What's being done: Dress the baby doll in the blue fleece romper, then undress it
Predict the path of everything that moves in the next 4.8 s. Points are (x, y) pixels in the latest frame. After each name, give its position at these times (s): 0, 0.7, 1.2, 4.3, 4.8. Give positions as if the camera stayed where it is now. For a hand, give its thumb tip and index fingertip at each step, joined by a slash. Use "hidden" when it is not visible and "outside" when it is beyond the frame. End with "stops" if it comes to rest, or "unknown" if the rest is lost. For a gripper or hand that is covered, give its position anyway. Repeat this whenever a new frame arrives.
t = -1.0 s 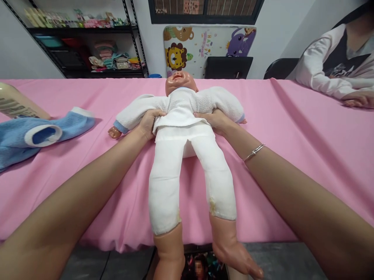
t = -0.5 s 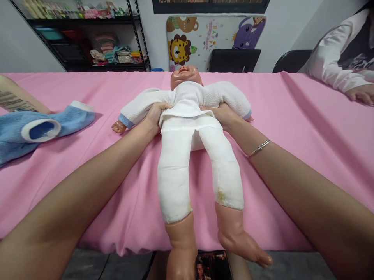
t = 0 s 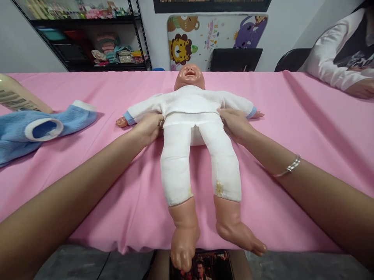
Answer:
left hand: (168, 123)/(171, 118) (160, 124)/(159, 127) (99, 127)/(94, 126) unknown
right hand: (216, 112)/(215, 119) (228, 123)/(224, 120) (223, 126)/(219, 119) (221, 129)/(217, 123) (221, 128)/(217, 122)

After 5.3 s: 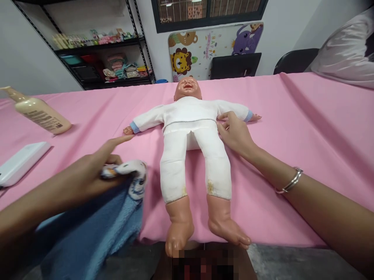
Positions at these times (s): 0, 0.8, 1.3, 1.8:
baby doll in white top: (190, 127) (188, 116) (183, 115) (183, 115)
blue fleece romper: (96, 222) (133, 196) (144, 197) (219, 173)
left hand: (127, 169)/(131, 139) (168, 141)/(180, 125) unknown
right hand: (217, 124)/(218, 120) (198, 122)/(206, 104) unknown

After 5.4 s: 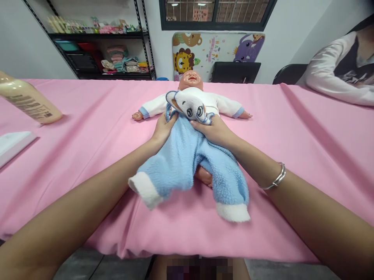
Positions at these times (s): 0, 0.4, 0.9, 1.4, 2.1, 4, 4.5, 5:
blue fleece romper: (192, 152) (195, 147) (191, 149) (194, 145) (194, 149) (202, 164) (204, 156) (202, 145)
left hand: (180, 111)/(180, 114) (193, 122)/(191, 115) (176, 114)/(177, 112) (175, 110)/(175, 110) (170, 114)/(170, 107) (206, 153)/(207, 158) (198, 130)/(199, 131) (206, 123)/(200, 117)
right hand: (189, 121)/(188, 113) (201, 115)/(199, 107) (186, 150)/(178, 127) unknown

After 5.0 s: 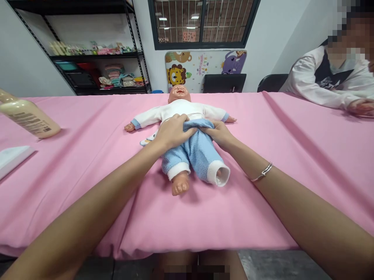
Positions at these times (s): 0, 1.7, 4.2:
baby doll in white top: (184, 124) (185, 131) (192, 138)
left hand: (194, 129)/(189, 124) (177, 122)/(178, 119) (165, 112)/(161, 105)
right hand: (198, 128)/(198, 129) (194, 128)/(197, 132) (216, 115)/(220, 110)

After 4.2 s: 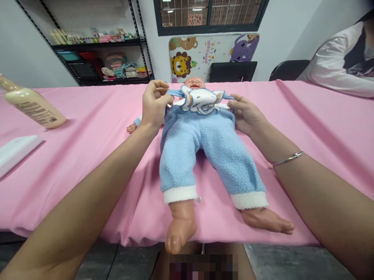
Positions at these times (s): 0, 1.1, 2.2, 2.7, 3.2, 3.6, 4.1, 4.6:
baby doll in white top: (199, 128) (200, 129) (200, 118) (189, 114) (189, 121) stops
blue fleece romper: (202, 140) hidden (200, 139) (196, 139) (193, 139) (193, 142) (189, 140) (188, 143)
right hand: (226, 104)/(230, 98) (133, 136)/(127, 137) (161, 95)/(175, 92) unknown

